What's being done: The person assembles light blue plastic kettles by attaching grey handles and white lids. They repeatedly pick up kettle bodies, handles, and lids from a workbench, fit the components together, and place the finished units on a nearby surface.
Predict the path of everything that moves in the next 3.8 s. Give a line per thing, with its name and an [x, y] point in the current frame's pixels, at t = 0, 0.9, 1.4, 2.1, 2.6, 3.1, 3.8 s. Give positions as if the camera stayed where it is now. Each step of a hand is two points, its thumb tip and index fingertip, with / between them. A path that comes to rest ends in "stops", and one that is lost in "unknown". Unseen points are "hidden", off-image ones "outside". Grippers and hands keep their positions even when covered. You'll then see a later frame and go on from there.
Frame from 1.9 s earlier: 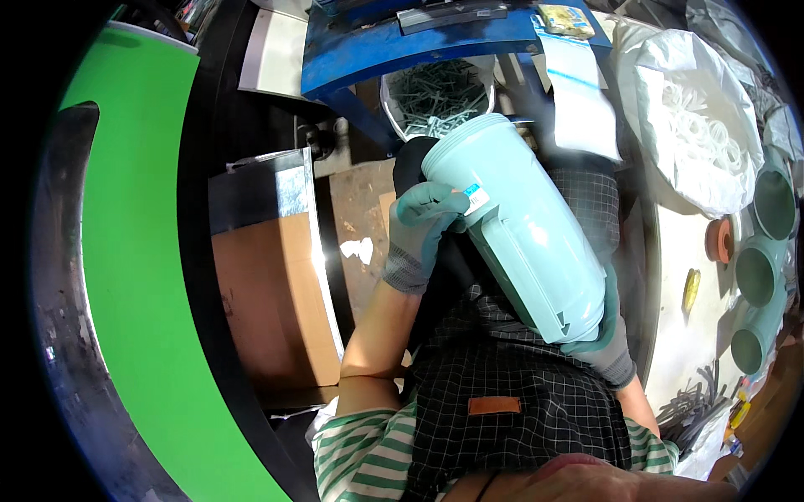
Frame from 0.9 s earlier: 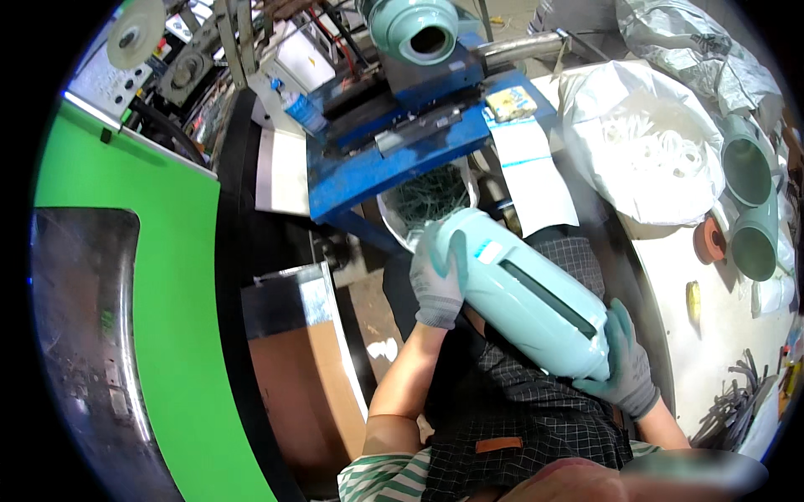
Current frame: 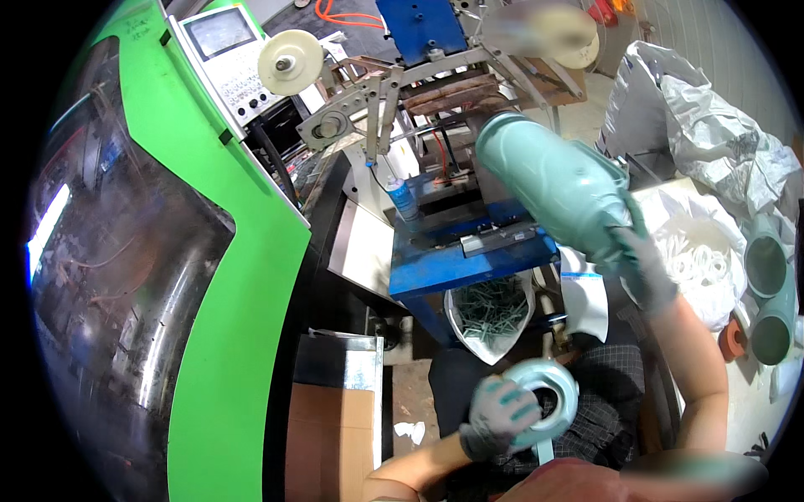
light blue kettle body: [555, 186] [695, 245] stops
light blue kettle body: [538, 402] [566, 401] [561, 403] hidden hidden [564, 404] [569, 400]
right hand: [608, 218]/[620, 190] [625, 326]/[645, 298] unknown

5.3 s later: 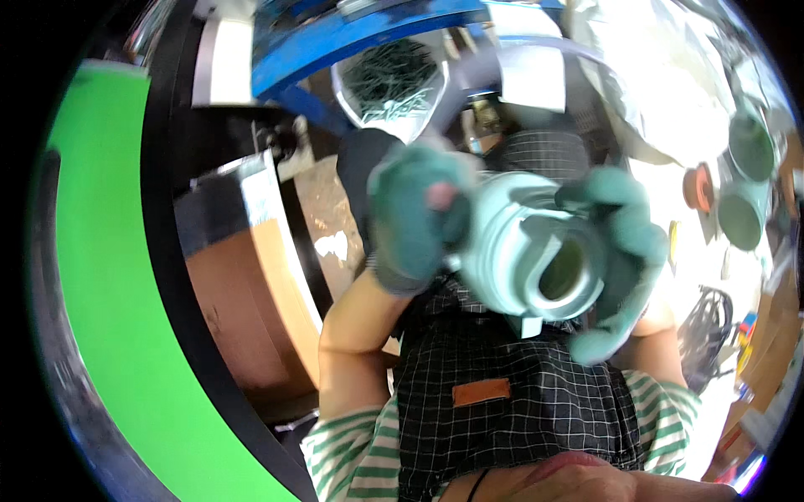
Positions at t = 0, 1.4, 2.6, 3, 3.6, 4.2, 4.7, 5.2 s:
light blue kettle body: [528, 248] [524, 195] [748, 262] stops
light blue kettle body: hidden hidden [204, 280] [204, 280] [217, 199] [211, 224] [437, 158] [518, 149]
grey curved handle: [502, 53] [309, 97] hidden hidden hidden hidden hidden hidden
left hand: [407, 188]/[436, 183] [322, 314]/[206, 179] [414, 191]/[370, 161] [299, 219]/[277, 237] [268, 181]/[270, 222] [264, 274]/[271, 259] [377, 227]/[325, 194] [383, 155]/[379, 142]
right hand: [575, 311]/[603, 203] [609, 179]/[577, 159] [556, 194]/[569, 166] [539, 189]/[545, 164] [562, 197]/[574, 172] [526, 186]/[534, 151] [635, 152]/[613, 118] [645, 213]/[639, 145]

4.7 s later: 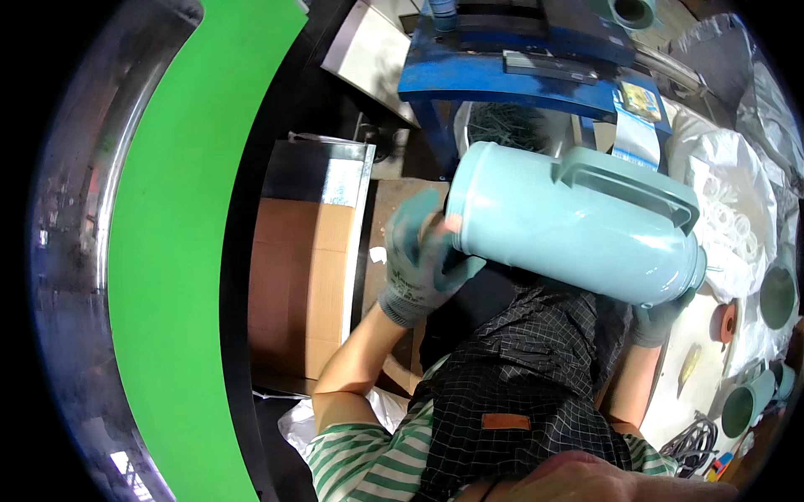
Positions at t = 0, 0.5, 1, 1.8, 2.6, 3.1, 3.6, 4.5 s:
light blue kettle body: [572, 226] [640, 244] [671, 271] [622, 269] [679, 220] [661, 284] [645, 282] [595, 264]
white plastic ring: hidden hidden hidden hidden hidden hidden [734, 220] [589, 269]
left hand: [477, 257]/[461, 209] [501, 201]/[499, 189] [566, 310]/[586, 271] [548, 342]/[563, 313] [568, 276]/[577, 194] [570, 341]/[598, 258] [579, 312]/[608, 257] [566, 291]/[585, 259]
right hand: [689, 279]/[681, 246] [683, 327]/[695, 274] [550, 294]/[592, 253] [547, 319]/[568, 262] [561, 268]/[592, 196] [723, 220]/[731, 229] [733, 217]/[736, 224] [590, 278]/[602, 244]

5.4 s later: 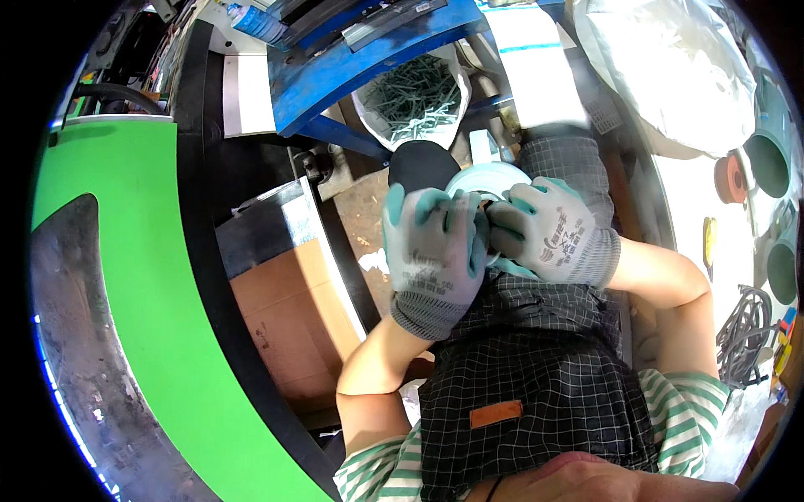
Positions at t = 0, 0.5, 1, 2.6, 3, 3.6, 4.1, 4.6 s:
light blue kettle body: [490, 213] [503, 207] [501, 213] [501, 213] [535, 227] [507, 211] [502, 213] [532, 198]
blue and white sticker: hidden hidden hidden [438, 104] [441, 134] [446, 198] [453, 198] [484, 144]
left hand: [480, 236]/[469, 196] [466, 232]/[477, 204] [464, 105]/[450, 79] [443, 115]/[437, 113] [548, 232]/[541, 218] [434, 209]/[432, 204] [428, 213]/[410, 210] [435, 130]/[418, 108]
right hand: [509, 254]/[501, 238] [506, 262]/[500, 243] [542, 54]/[548, 53] [580, 107]/[599, 81] [631, 272]/[593, 257] [568, 323]/[608, 233] [566, 318]/[607, 229] [584, 307]/[635, 224]

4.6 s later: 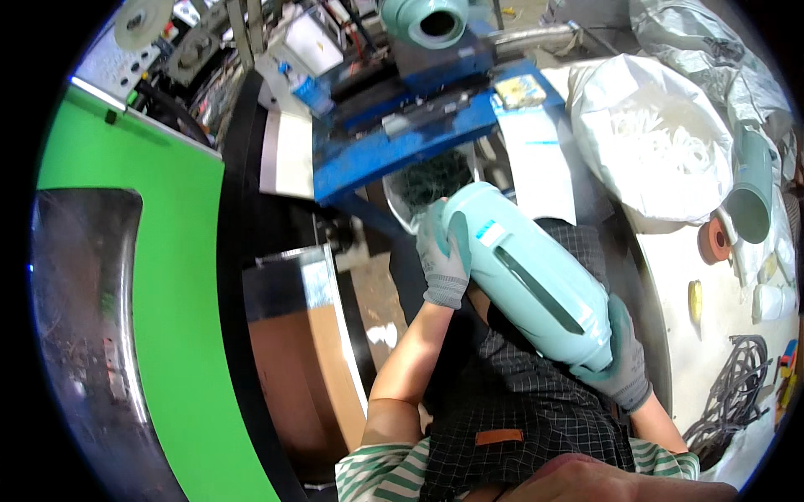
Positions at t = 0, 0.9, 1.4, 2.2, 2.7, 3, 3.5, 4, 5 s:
light blue kettle body: [425, 19] [450, 274] [497, 323] [509, 308] [516, 311] [504, 313] [504, 313] [530, 336] [493, 358]
light blue kettle body: [528, 279] [513, 45] outside [432, 10] stops
grey curved handle: hidden hidden hidden hidden [774, 368] [773, 266] [439, 175] [468, 206] [486, 220]
left hand: [452, 218]/[440, 199] [468, 320]/[447, 320] [498, 362]/[498, 355] [494, 344]/[476, 340] [504, 347]/[491, 340] [497, 355]/[488, 323] [404, 235]/[402, 223] [457, 256]/[463, 267] [413, 325]/[425, 303]
right hand: [571, 371]/[616, 295] [610, 100]/[595, 81] outside/[437, 0] [740, 366]/[746, 374] [783, 362]/[782, 368] [770, 307]/[778, 305] [497, 380]/[509, 292] [531, 378]/[530, 316] [536, 252]/[515, 220]

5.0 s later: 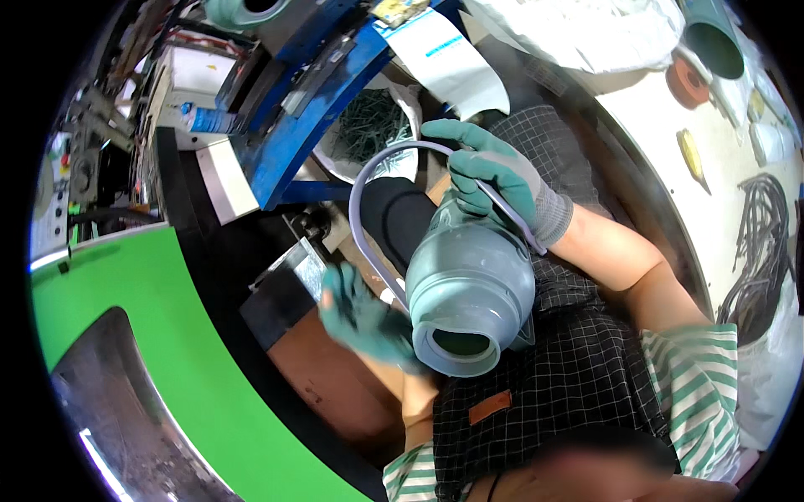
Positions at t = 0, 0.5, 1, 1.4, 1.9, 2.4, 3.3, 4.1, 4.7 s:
light blue kettle body: [469, 282] [476, 286] [434, 252] [727, 47] [778, 133] stops
light blue kettle body: hidden hidden hidden hidden hidden hidden [350, 313] [307, 243] [444, 230]
grey curved handle: [396, 148] [390, 146] [307, 255] hidden hidden hidden hidden hidden hidden
left hand: [372, 281]/[381, 252] [459, 328]/[439, 274] [342, 341]/[274, 277] [357, 248]/[333, 195] [429, 196]/[425, 174] [372, 237]/[349, 242] [340, 339]/[350, 361] [325, 308]/[315, 308] [462, 248]/[443, 224]
right hand: [461, 158]/[431, 134] [456, 181]/[426, 155] [531, 137]/[521, 115] [781, 145]/[768, 105] [758, 134]/[756, 128] [450, 238]/[435, 225] [484, 229]/[479, 214] [415, 246]/[402, 194] [506, 255]/[506, 191]

